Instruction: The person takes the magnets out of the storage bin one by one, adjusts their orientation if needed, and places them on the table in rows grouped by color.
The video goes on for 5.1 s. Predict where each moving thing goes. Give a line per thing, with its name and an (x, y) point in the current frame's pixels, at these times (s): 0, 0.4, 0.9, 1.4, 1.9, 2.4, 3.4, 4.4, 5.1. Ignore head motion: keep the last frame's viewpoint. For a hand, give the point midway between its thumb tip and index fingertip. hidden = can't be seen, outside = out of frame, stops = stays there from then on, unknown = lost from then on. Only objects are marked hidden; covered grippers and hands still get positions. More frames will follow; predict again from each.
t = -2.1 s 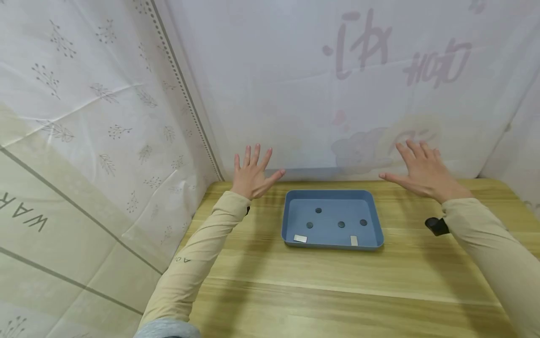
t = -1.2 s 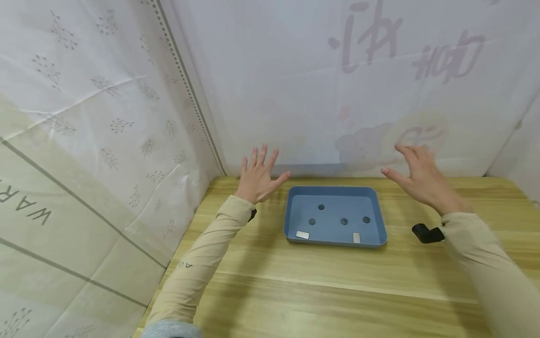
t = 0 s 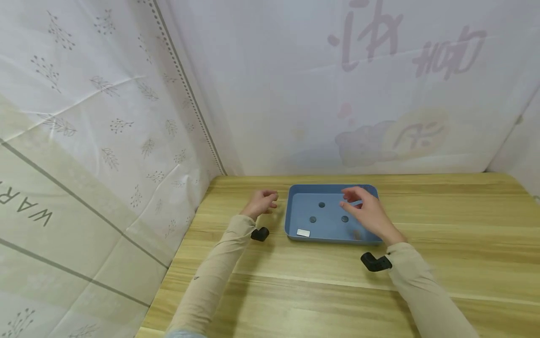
left hand: (271, 195) (277, 203) (279, 207) (281, 212) stops
right hand: (335, 197) (315, 212) (303, 225) (299, 233) stops

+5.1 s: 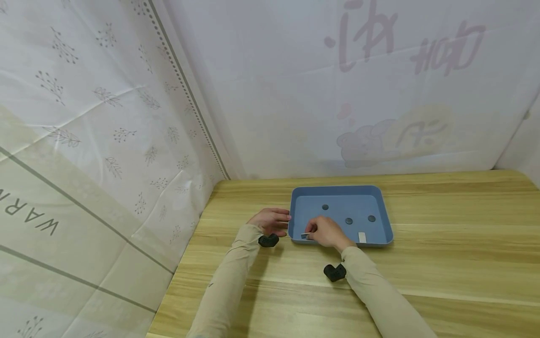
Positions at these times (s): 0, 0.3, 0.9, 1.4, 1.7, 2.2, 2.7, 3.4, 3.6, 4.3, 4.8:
silver rectangular magnet: (307, 234) (307, 232) (307, 228) (311, 222) (317, 217) (329, 211) (354, 200) (388, 198) (393, 198) (396, 200) (395, 206)
right hand: (301, 237) (301, 235) (301, 230) (304, 223) (308, 219) (320, 214) (345, 202) (378, 199) (383, 199) (387, 202) (387, 207)

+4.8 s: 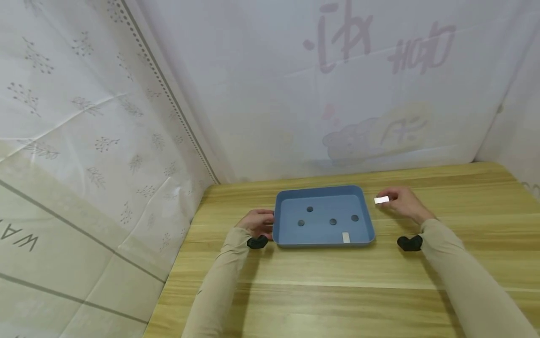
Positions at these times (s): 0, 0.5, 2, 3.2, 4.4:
right hand: (374, 202) (371, 206) (367, 209) (368, 207) (369, 189)

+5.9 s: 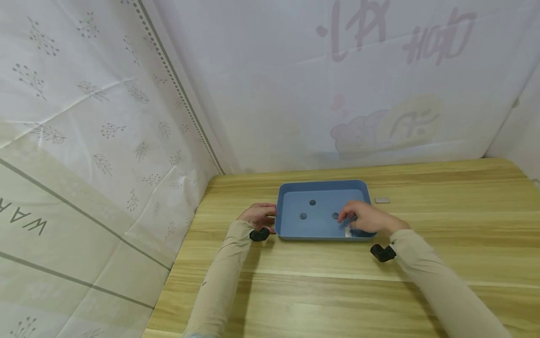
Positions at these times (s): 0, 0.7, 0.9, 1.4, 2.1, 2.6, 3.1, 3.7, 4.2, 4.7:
silver rectangular magnet: (348, 232) (348, 231) (346, 232) (340, 231) (339, 231) (340, 231) (340, 231) (340, 231) (338, 227) (340, 222)

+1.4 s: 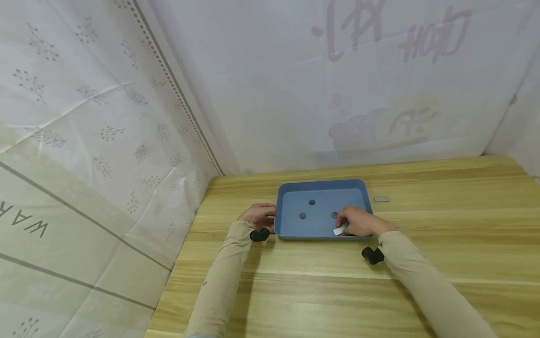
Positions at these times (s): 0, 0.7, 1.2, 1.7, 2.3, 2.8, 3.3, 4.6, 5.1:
silver rectangular magnet: (339, 230) (339, 230) (339, 230) (339, 231) (339, 230) (338, 226) (339, 221) (345, 212) (353, 204)
right hand: (335, 233) (335, 233) (334, 233) (336, 234) (335, 235) (333, 231) (333, 227) (337, 213) (345, 208)

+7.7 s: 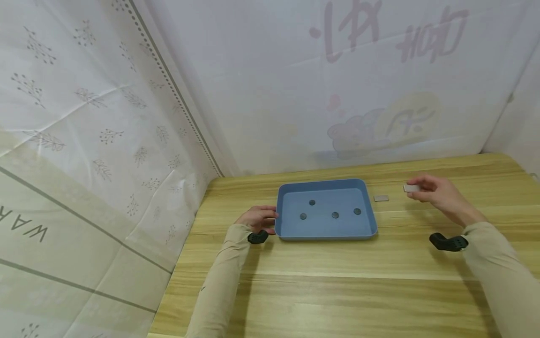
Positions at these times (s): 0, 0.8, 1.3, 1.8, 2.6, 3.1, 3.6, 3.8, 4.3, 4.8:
silver rectangular magnet: (411, 188) (416, 198) (412, 198) stops

